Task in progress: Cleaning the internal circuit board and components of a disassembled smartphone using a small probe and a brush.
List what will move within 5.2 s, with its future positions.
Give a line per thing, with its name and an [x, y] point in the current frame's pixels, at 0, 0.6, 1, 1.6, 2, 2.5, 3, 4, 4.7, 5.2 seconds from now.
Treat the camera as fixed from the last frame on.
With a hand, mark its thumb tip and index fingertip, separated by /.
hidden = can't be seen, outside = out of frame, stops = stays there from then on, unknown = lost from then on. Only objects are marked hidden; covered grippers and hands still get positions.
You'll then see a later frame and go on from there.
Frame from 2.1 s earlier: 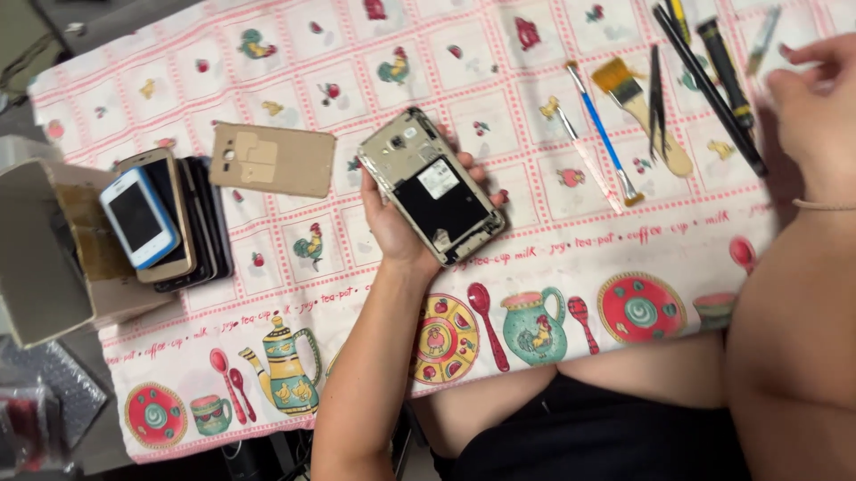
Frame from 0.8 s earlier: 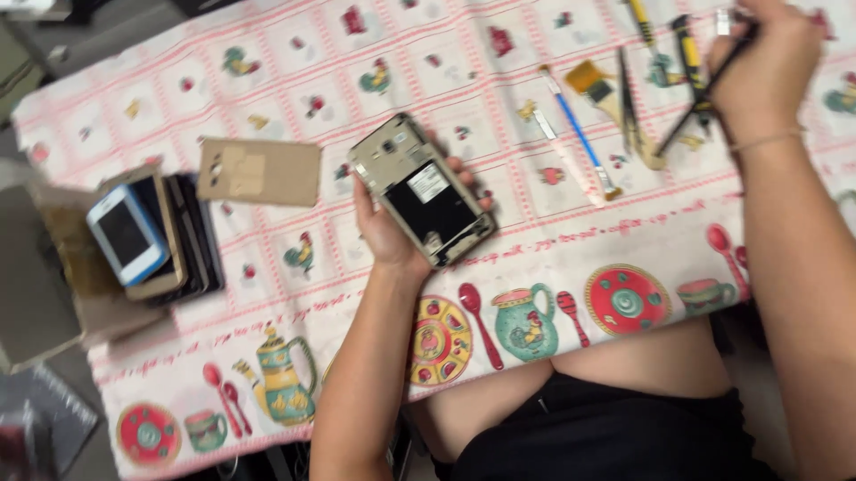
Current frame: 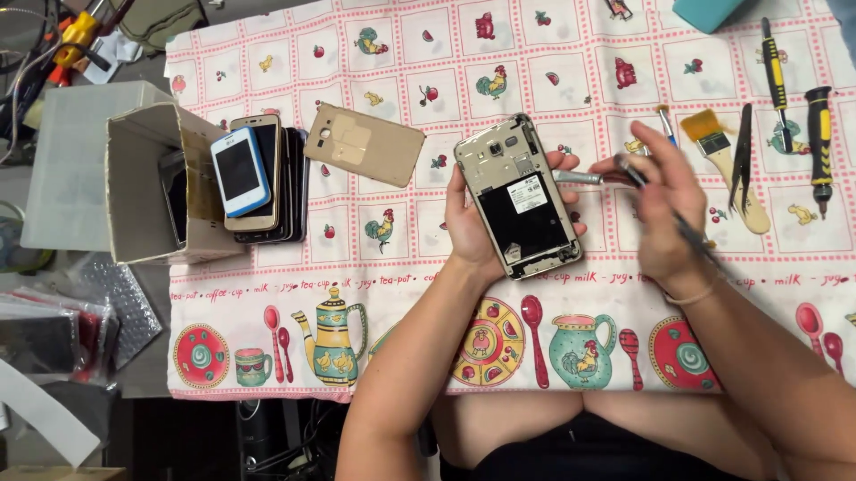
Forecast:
opened smartphone without back cover: [518, 196] [516, 193] [527, 201] [527, 205] [525, 213] [527, 214] [530, 215] [529, 212] [518, 208] [522, 212]
long black-handled paintbrush: [635, 184] [697, 225] [697, 232] [650, 269] [641, 261] [602, 294] [618, 290] [610, 300] [603, 293] [608, 298]
left hand: [454, 161]/[558, 148] [459, 162]/[549, 146] [470, 168]/[567, 158] [448, 183]/[533, 140] [445, 186]/[526, 139] [457, 191]/[534, 145] [461, 193]/[534, 145] [463, 188]/[532, 143] [444, 183]/[526, 135] [457, 185]/[529, 142]
right hand: [644, 180]/[620, 145] [627, 184]/[609, 176] [624, 183]/[600, 185] [571, 219]/[569, 207] [580, 217]/[565, 192] [547, 260]/[524, 236] [557, 254]/[538, 228] [549, 258]/[520, 231] [543, 260]/[513, 234] [531, 265]/[522, 242]

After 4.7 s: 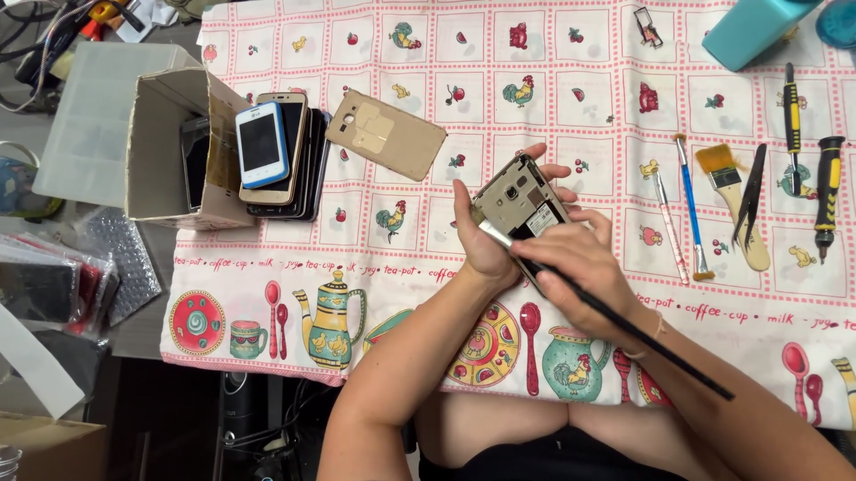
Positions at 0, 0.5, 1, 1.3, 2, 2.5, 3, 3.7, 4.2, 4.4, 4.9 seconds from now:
long black-handled paintbrush: [601, 306] [604, 312] [612, 302] [607, 311] [614, 292] [619, 298] [605, 316] [604, 306] [617, 316] [622, 308] [615, 322]
left hand: [457, 184]/[542, 147] [470, 187]/[544, 153] [471, 187]/[543, 154] [468, 185]/[539, 152] [467, 180]/[538, 151] [464, 179]/[534, 149] [455, 178]/[530, 149] [455, 178]/[528, 148] [454, 182]/[529, 151] [453, 181]/[528, 149] [447, 179]/[522, 147]
right hand: [546, 268]/[519, 240] [533, 272]/[527, 248] [548, 253]/[539, 236] [540, 263]/[530, 248] [560, 239]/[554, 224] [558, 240]/[550, 229] [531, 269]/[520, 258] [545, 251]/[538, 240] [543, 266]/[533, 257] [550, 257]/[543, 249] [538, 271]/[530, 264]

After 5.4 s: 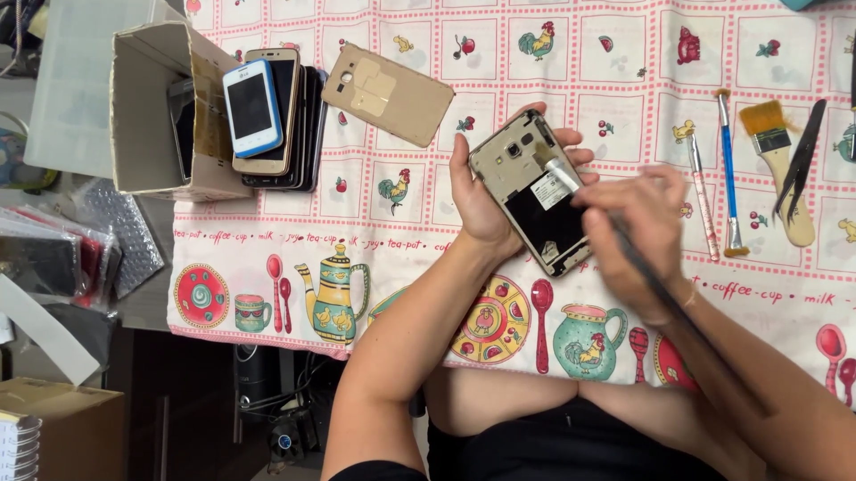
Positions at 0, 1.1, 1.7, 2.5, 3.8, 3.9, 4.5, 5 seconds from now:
opened smartphone without back cover: [534, 191] [543, 173] [485, 142] [486, 145] [512, 163] [515, 163] [538, 178] [571, 198]
long black-handled paintbrush: [653, 281] [690, 268] [710, 302] [667, 300] [666, 280] [648, 290] [662, 298] [707, 284]
left hand: [456, 135]/[544, 105] [484, 121]/[594, 128] [410, 126]/[509, 85] [410, 147]/[505, 89] [443, 155]/[538, 111] [454, 154]/[546, 115] [483, 145]/[582, 135] [533, 140]/[617, 164]
right hand: [581, 216]/[574, 210] [620, 192]/[619, 180] [601, 217]/[594, 216] [572, 232]/[564, 231] [586, 214]/[573, 203] [579, 222]/[567, 209] [563, 246]/[559, 227] [610, 210]/[613, 208]

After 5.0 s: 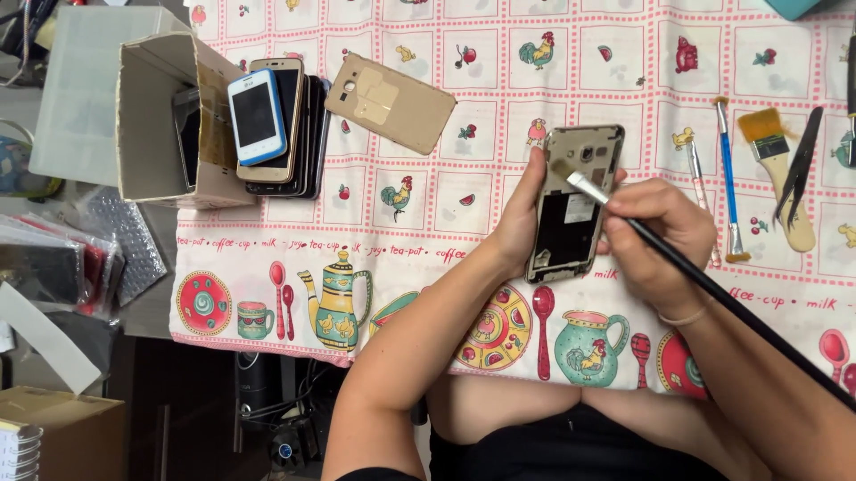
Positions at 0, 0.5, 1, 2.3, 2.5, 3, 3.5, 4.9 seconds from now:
opened smartphone without back cover: [572, 203] [568, 206] [565, 207] [544, 181] [547, 181] [541, 179] [545, 184] [557, 190]
long black-handled paintbrush: [709, 287] [697, 304] [696, 273] [711, 279] [710, 288] [678, 289] [707, 273] [658, 319]
left hand: [534, 146]/[617, 169] [547, 137]/[613, 185] [555, 139]/[609, 198] [496, 132]/[592, 149] [494, 138]/[591, 146] [475, 145]/[576, 133] [475, 183]/[576, 134] [499, 203]/[592, 150]
right hand: [611, 215]/[614, 212] [583, 240]/[580, 237] [595, 222]/[589, 220] [604, 250]/[589, 254] [609, 213]/[595, 200] [599, 205]/[588, 187] [615, 200]/[604, 184] [586, 259]/[572, 237]

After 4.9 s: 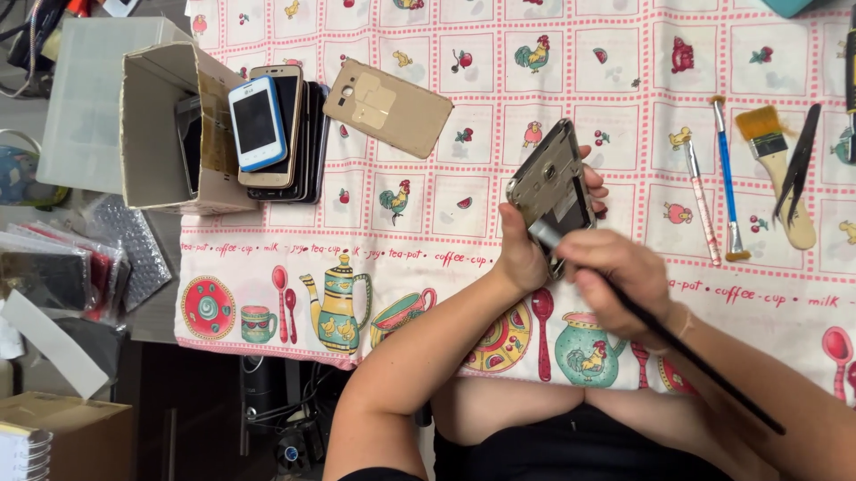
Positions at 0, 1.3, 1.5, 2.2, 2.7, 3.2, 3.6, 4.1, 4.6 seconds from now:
opened smartphone without back cover: [552, 195] [562, 203] [562, 207] [549, 197] [495, 163] [483, 157] [522, 172] [548, 191] [540, 189]
long black-handled paintbrush: [655, 325] [676, 306] [683, 298] [714, 306] [704, 311] [694, 343] [684, 322] [704, 307] [690, 319]
left hand: [494, 210]/[587, 154] [515, 209]/[593, 162] [517, 210]/[600, 168] [487, 191]/[580, 150] [414, 164]/[506, 108] [405, 158]/[497, 102] [455, 148]/[563, 130] [490, 159]/[593, 154] [484, 166]/[584, 153]
right hand: [582, 264]/[568, 242] [620, 232]/[605, 217] [618, 230]/[606, 216] [626, 216]/[609, 207] [603, 236]/[587, 233] [581, 258]/[564, 253] [569, 260]/[550, 253] [591, 266]/[567, 258] [589, 234]/[577, 218]

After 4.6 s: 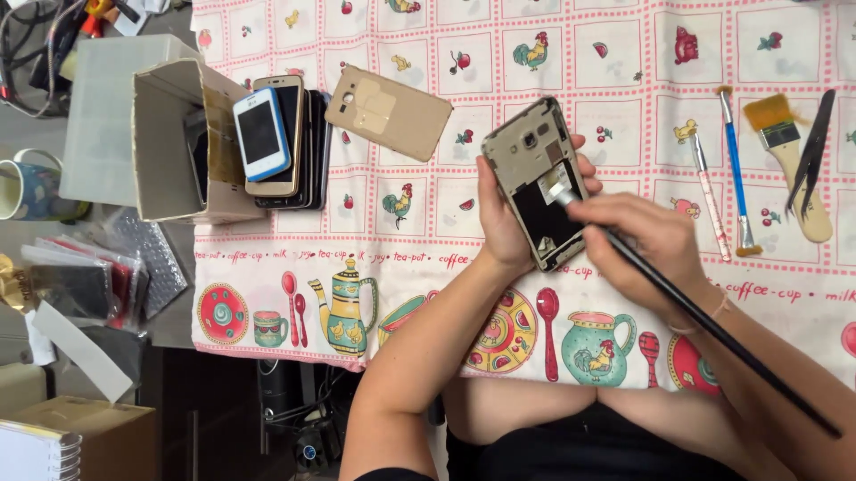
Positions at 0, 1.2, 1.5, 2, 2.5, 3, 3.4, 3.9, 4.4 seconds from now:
opened smartphone without back cover: [539, 182] [562, 192] [558, 186] [500, 162] [497, 164] [497, 161] [520, 161] [583, 202] [591, 206]
long black-handled paintbrush: [691, 307] [712, 282] [723, 245] [712, 280] [694, 296] [703, 271] [711, 260] [690, 305] [700, 293]
left hand: [481, 161]/[582, 143] [507, 157]/[597, 151] [502, 155]/[598, 145] [421, 157]/[512, 112] [419, 161]/[508, 112] [422, 153]/[512, 111] [448, 139]/[549, 115] [529, 153]/[609, 155] [544, 161]/[616, 169]
right hand: [588, 225]/[575, 210] [589, 220]/[570, 207] [625, 191]/[609, 181] [601, 229]/[587, 229] [581, 243]/[567, 242] [606, 213]/[593, 216] [637, 210]/[623, 196] [602, 227]/[580, 219] [608, 208]/[588, 193]

